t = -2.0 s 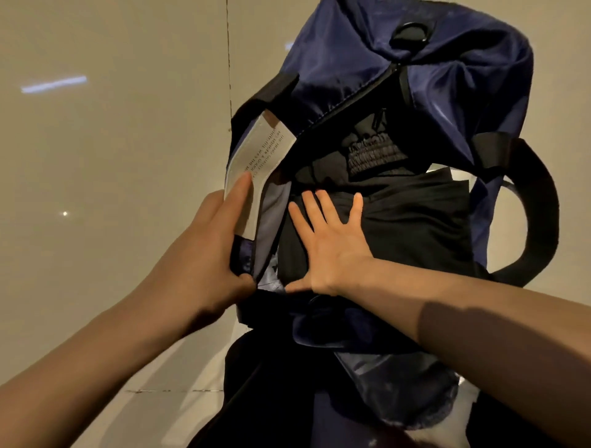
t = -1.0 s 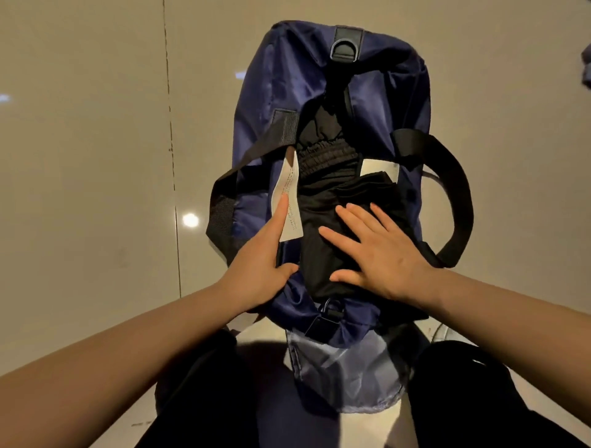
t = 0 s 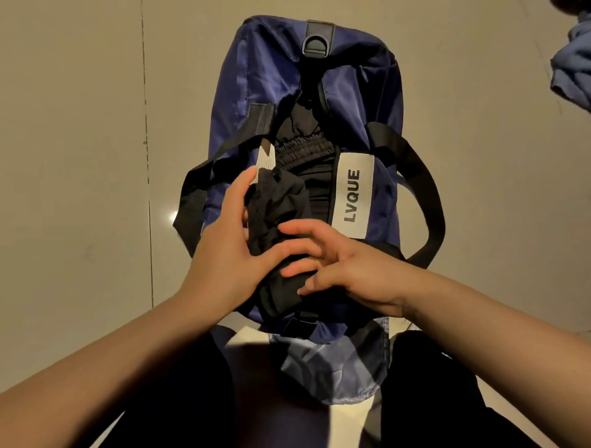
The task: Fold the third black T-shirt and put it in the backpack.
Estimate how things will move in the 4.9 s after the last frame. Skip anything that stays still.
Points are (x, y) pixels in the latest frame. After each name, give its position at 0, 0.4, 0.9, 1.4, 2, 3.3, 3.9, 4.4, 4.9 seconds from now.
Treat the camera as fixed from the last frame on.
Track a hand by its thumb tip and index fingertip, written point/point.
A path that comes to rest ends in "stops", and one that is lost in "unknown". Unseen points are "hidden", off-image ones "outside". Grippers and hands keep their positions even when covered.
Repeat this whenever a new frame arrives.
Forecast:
navy blue duffel backpack: (305, 176) (304, 175) (307, 173) (329, 177) (362, 192) (399, 190) (395, 196) (427, 194) (354, 181)
folded black T-shirt: (286, 238) (267, 238) (271, 237) (347, 232) (363, 245) (373, 244) (365, 251) (364, 235) (364, 235)
left hand: (300, 242)/(267, 163) (244, 237)/(230, 185) (246, 236)/(231, 185) (341, 228)/(369, 209) (381, 306)/(376, 266) (412, 282)/(392, 211) (401, 294)/(389, 217) (358, 256)/(360, 220) (277, 237)/(282, 178)
right hand: (307, 289)/(274, 237) (336, 265)/(310, 243) (345, 268)/(334, 251) (401, 263)/(394, 211) (437, 309)/(447, 249) (447, 297)/(459, 222) (469, 329)/(448, 274) (411, 268)/(384, 218) (383, 258)/(403, 192)

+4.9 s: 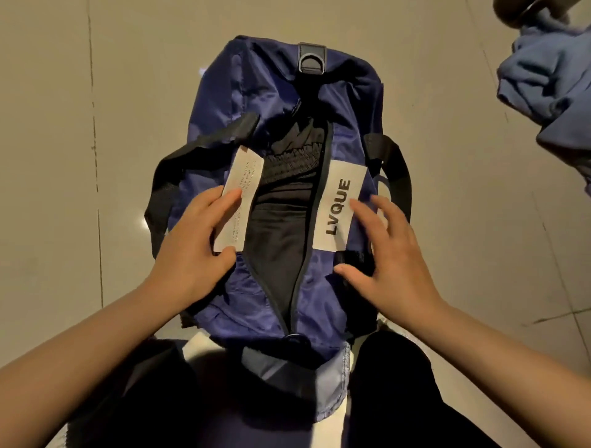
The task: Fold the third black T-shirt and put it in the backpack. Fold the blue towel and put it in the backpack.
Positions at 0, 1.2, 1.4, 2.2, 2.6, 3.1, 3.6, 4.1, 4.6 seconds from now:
navy blue duffel backpack: (284, 194) outside outside outside stops
left hand: (232, 246)/(234, 186) (4, 178)/outside outside (200, 163)/(208, 136) unknown
right hand: (338, 264)/(354, 198) (117, 170)/(97, 92) (11, 184)/outside (218, 147)/(196, 86) outside unknown

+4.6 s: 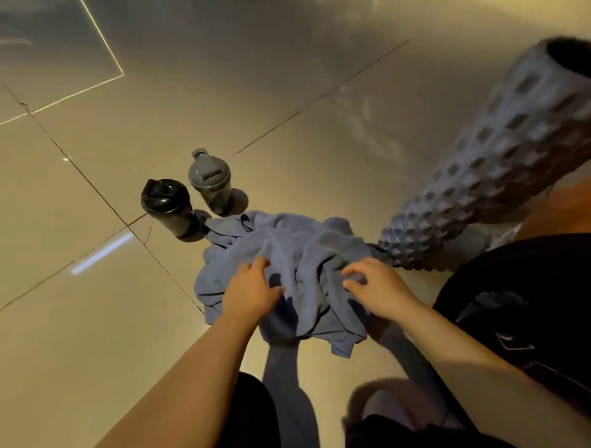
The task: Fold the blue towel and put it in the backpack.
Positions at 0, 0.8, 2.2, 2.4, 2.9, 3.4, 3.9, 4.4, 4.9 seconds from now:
blue yoga fitness towel: (291, 277) (301, 290) hidden hidden hidden hidden hidden hidden hidden
left hand: (282, 283)/(268, 260) (260, 260)/(254, 259) unknown
right hand: (344, 280)/(341, 274) (329, 297)/(324, 272) unknown

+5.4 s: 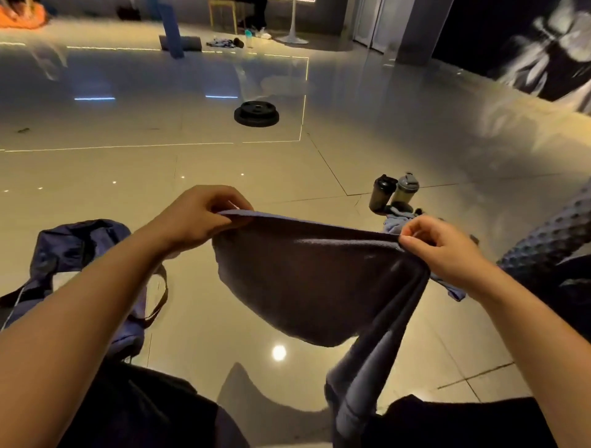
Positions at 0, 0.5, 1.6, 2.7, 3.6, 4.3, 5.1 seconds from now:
blue yoga fitness towel: (323, 286) (334, 274) (369, 276) (285, 263) (331, 323) (290, 295) (281, 344)
left hand: (239, 216)/(255, 215) (260, 211)/(265, 214) (350, 303)/(359, 305) (235, 162)/(239, 155) (307, 243)/(305, 247) (267, 237)/(264, 231) (307, 276)/(302, 264)
right hand: (396, 234)/(395, 238) (419, 230)/(417, 227) (403, 213)/(395, 212) (349, 266)/(350, 273) (312, 245)/(320, 246) (337, 247)/(332, 247) (311, 253)/(314, 258)

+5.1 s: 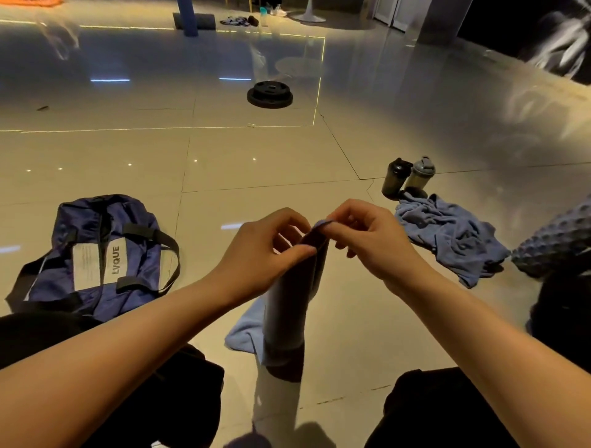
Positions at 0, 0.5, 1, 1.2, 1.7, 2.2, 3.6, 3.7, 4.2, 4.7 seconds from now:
blue yoga fitness towel: (288, 309) (317, 268) (313, 274) (310, 277) (295, 206) (300, 207) (298, 265) stops
left hand: (316, 246)/(312, 233) (258, 256)/(255, 254) (195, 227)/(203, 222) (160, 217)/(200, 198) outside (255, 140)/(251, 105) (239, 306)/(248, 306) (236, 316)/(248, 309) (259, 313)/(252, 308) (263, 300)/(254, 303)
right hand: (320, 224)/(323, 228) (437, 167)/(441, 169) (449, 189)/(449, 187) (486, 184)/(503, 178) outside (369, 142)/(369, 123) (341, 307)/(337, 309) (340, 316)/(338, 322) (340, 307)/(339, 307) (341, 305)/(340, 303)

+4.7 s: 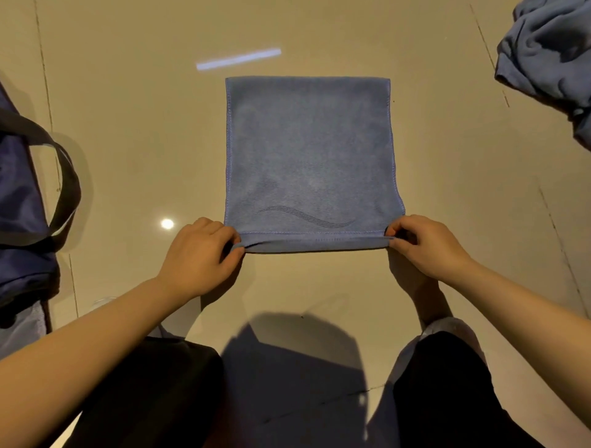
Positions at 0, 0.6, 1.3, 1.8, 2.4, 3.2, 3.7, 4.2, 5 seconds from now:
blue yoga fitness towel: (310, 166) (310, 164) (306, 143) hidden hidden (294, 213) (291, 193) (295, 194) (299, 254)
left hand: (244, 248)/(230, 248) (232, 240)/(231, 223) (175, 164)/(173, 166) unknown
right hand: (388, 242)/(387, 237) (390, 228)/(395, 231) (433, 173)/(434, 170) unknown

